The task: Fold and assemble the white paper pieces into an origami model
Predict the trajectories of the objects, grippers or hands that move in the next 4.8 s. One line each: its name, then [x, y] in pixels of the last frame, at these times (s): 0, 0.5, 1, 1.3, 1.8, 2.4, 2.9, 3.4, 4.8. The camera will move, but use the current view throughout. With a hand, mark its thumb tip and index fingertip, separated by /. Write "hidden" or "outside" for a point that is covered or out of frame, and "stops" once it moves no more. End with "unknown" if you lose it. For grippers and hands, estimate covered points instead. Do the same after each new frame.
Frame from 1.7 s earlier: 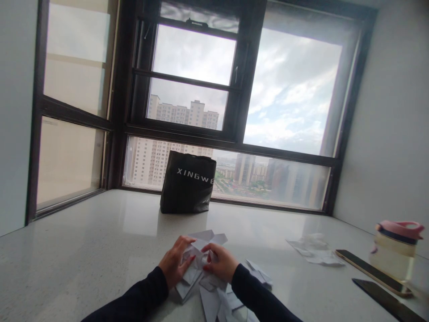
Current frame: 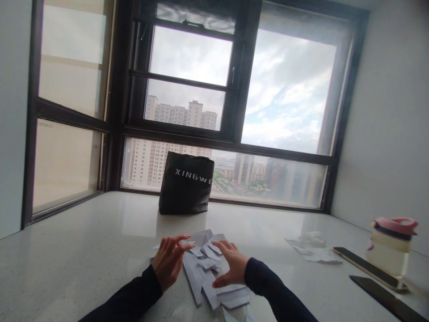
square creased white paper: hidden hidden hidden hidden [180, 291] [181, 302] stops
pointed folded white paper: hidden hidden hidden hidden hidden [191, 249] [187, 229] [186, 228] [176, 241]
left hand: [181, 252]/[192, 247] [193, 270]/[195, 250] [196, 277]/[199, 256] [194, 268]/[201, 247] [186, 251]/[190, 231] [191, 269]/[194, 255] [192, 263]/[199, 244] [188, 256]/[195, 237] [173, 248]/[189, 237]
right hand: [216, 293]/[211, 244] [208, 306]/[200, 258] [194, 285]/[190, 270] [193, 272]/[189, 254] [198, 262]/[195, 240] [186, 287]/[189, 258] [188, 282]/[191, 246] [189, 276]/[189, 245] [192, 269]/[191, 253]

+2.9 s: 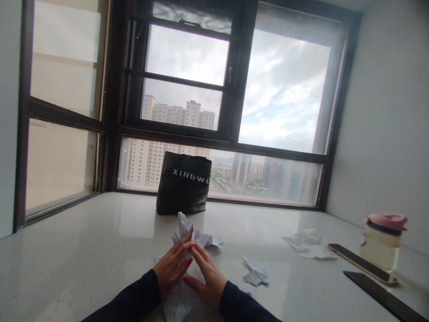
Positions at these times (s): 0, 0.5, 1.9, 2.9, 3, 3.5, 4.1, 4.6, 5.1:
triangular folded white paper: [190, 239] [190, 239] [190, 239] [190, 239] [190, 239] [190, 239] [190, 239] [190, 239] [198, 244]
pointed folded white paper: [184, 229] [184, 229] [174, 241] [171, 245] [171, 245] [173, 245] [161, 247] stops
left hand: [190, 263]/[197, 244] [186, 257]/[193, 237] [171, 248]/[187, 238] [165, 251]/[181, 234] [167, 252]/[181, 236] [173, 253]/[180, 249] [186, 262]/[191, 253] [184, 257]/[190, 254] [185, 258]/[192, 257]
right hand: [186, 283]/[188, 246] [187, 276]/[187, 246] [190, 269]/[189, 253] [189, 280]/[187, 268] [189, 281]/[187, 269] [189, 283]/[186, 269] [190, 280]/[187, 274] [199, 265]/[194, 252] [209, 245]/[214, 230]

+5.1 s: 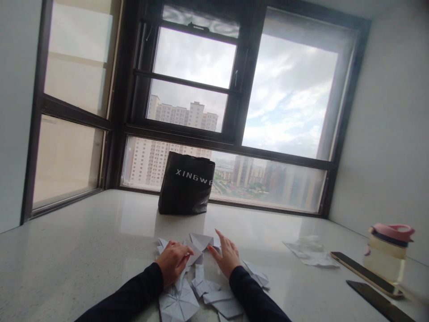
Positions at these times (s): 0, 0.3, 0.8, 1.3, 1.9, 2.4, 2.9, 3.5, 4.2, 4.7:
small folded white paper figure: [257, 277] [257, 277] [257, 277] [257, 277] [257, 277] [257, 277] [256, 278] [195, 265] [187, 259] [187, 259]
long folded white paper: [223, 302] [223, 302] [223, 302] [223, 302] [223, 302] [223, 302] [223, 302] [223, 302] [223, 302] [247, 298]
triangular folded white paper: [199, 244] [194, 246] [199, 244] [191, 238] stops
small angular folded white paper: [217, 243] [218, 243] [215, 242] hidden hidden hidden hidden hidden [209, 242] [207, 244]
pointed folded white paper: [163, 246] [161, 244] [160, 244] [165, 245] [172, 248] [174, 259] hidden hidden [166, 275] [166, 275]
left hand: [186, 257]/[193, 257] [183, 253]/[190, 246] [183, 257]/[187, 244] [192, 270]/[195, 259] [196, 281]/[201, 271] [165, 231]/[172, 225] unknown
right hand: [210, 246]/[215, 232] [198, 255]/[198, 243] [214, 241]/[219, 233] [194, 254]/[192, 244] [195, 251]/[194, 237] [209, 260]/[199, 268] [246, 276]/[244, 255] [204, 267]/[198, 253] [222, 244]/[218, 243] [250, 281]/[245, 255]

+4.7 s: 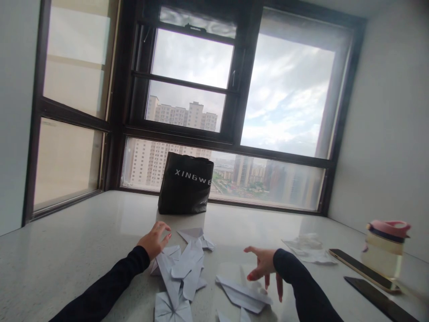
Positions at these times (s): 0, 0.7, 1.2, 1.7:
small folded white paper figure: [188, 258] [188, 258] [188, 258] [180, 247]
long folded white paper: [244, 294] hidden hidden [187, 271]
left hand: [169, 236]/[170, 234] [218, 310]/[223, 309] outside/[224, 318] [173, 245]/[172, 237]
right hand: [249, 278]/[244, 253] [207, 271]/[201, 250] [201, 251]/[198, 248] [203, 250]/[205, 242]

